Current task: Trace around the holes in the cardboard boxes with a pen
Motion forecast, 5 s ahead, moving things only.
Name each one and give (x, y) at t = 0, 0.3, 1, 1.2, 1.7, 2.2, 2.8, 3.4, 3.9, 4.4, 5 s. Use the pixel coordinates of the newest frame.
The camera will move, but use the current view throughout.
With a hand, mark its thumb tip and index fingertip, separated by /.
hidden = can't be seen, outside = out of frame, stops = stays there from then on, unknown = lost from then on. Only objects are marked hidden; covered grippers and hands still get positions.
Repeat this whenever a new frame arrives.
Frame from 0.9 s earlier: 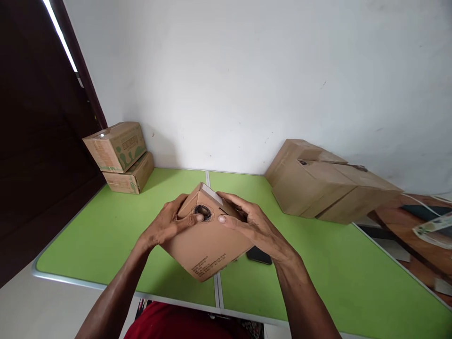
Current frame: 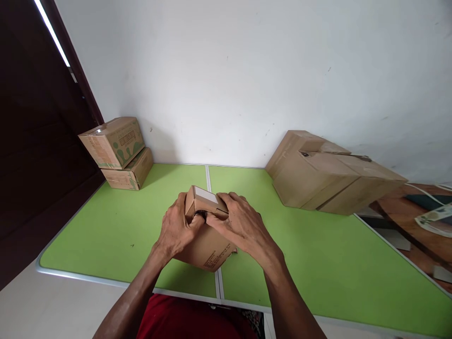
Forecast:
small cardboard box with white label and printed text: (205, 231) (202, 229) (178, 194) (181, 197) (188, 200) (191, 203) (211, 214) (210, 215) (214, 218) (215, 221) (214, 222)
black and grey pen: (226, 218) (226, 218) (226, 218) (226, 218) (215, 208) (200, 190) (227, 212) hidden hidden (229, 215) (229, 223)
left hand: (199, 214)/(194, 205) (201, 214)/(193, 207) (173, 192)/(163, 184) (173, 191)/(164, 184) (179, 196)/(172, 191) (185, 205)/(177, 189) (199, 214)/(192, 190) (199, 214)/(192, 194) (202, 217)/(195, 194) stops
right hand: (210, 214)/(214, 209) (207, 212)/(209, 203) (235, 198)/(239, 186) (230, 210)/(226, 208) (218, 203)/(221, 205) (208, 190)/(202, 189) (207, 204)/(205, 202) (221, 204)/(224, 192) (250, 213)/(254, 220) (227, 207)/(217, 198) (214, 211)/(210, 205)

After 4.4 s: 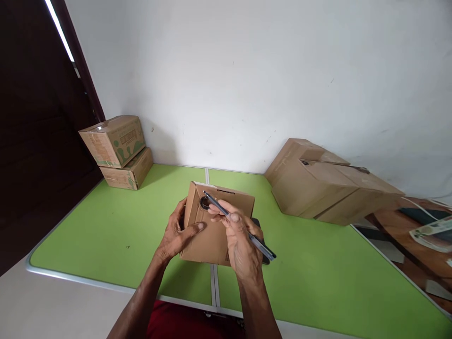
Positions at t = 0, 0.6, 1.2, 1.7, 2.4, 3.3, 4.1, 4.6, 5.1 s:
small cardboard box with white label and printed text: (214, 226) (213, 227) (213, 223) (215, 226) (188, 208) (192, 210) (191, 212) (189, 209) (200, 190)
black and grey pen: (239, 225) (232, 231) (246, 237) (247, 232) (236, 220) (238, 244) stops
black smartphone: (261, 241) (261, 241) (261, 241) (261, 241) (261, 241) (254, 235) (271, 252) (218, 228) (208, 232)
left hand: (203, 223)/(197, 198) (203, 224)/(197, 198) (200, 223)/(192, 198) (204, 224)/(197, 200) (175, 208)/(168, 194) (180, 209)/(172, 193) (180, 212)/(173, 196) (191, 220)/(184, 198) (190, 226)/(184, 198)
right hand: (228, 212)/(218, 203) (214, 216)/(210, 210) (226, 215)/(220, 219) (235, 210)/(229, 210) (237, 217)/(225, 212) (245, 241)/(262, 242) (263, 258)/(259, 250) (242, 223)/(196, 223) (233, 229)/(197, 229)

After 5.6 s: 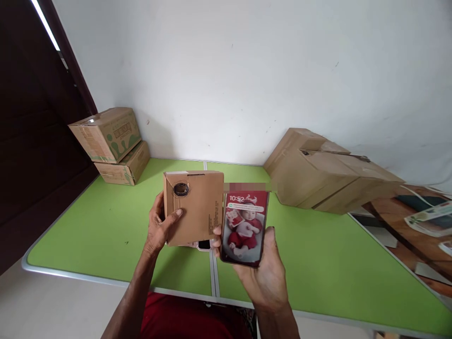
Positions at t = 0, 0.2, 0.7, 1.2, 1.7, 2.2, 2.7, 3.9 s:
small cardboard box with white label and printed text: (195, 207) (188, 204) (197, 205) (205, 209) (209, 209) (216, 212) (175, 201) (81, 186)
black smartphone: (244, 226) (264, 231) (272, 253) (267, 250) (265, 250) (267, 246) stops
left hand: (181, 210)/(173, 193) (175, 206)/(166, 188) (183, 208)/(174, 189) (190, 211)/(181, 188) (194, 210)/(186, 191) (197, 211)/(190, 190) (169, 203)/(166, 198) unknown
right hand: (268, 221)/(228, 218) (277, 227)/(254, 224) (278, 246)/(276, 257) (273, 250)/(275, 258) (274, 246)/(272, 252) (231, 215)/(225, 207) (190, 205)/(194, 192) (98, 202)/(100, 185)

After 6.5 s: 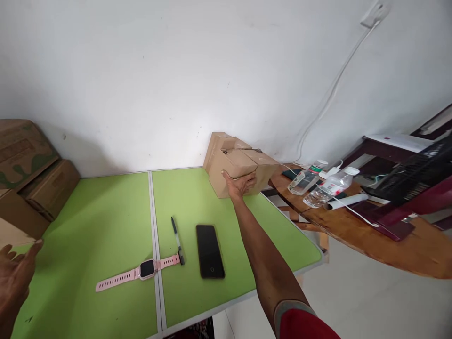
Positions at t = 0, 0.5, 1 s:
right hand: (230, 171)/(245, 169) (217, 176)/(238, 175) (217, 185)/(245, 182)

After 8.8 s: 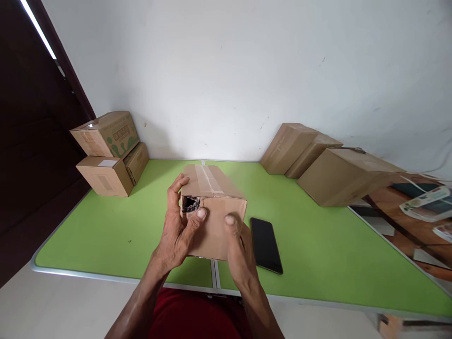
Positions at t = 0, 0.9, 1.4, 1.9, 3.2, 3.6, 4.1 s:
black and grey pen: hidden hidden hidden hidden (229, 213) (257, 232) (235, 211)
plain taped cardboard box with corner hole: (212, 212) (204, 208) (207, 208) (212, 209) (197, 232) (199, 231) (199, 228)
left hand: (202, 207)/(188, 179) (189, 206)/(189, 185) (199, 208)/(202, 188) (215, 240)/(204, 187) (188, 259)/(169, 201) (191, 262)/(170, 200) (190, 262)/(164, 200)

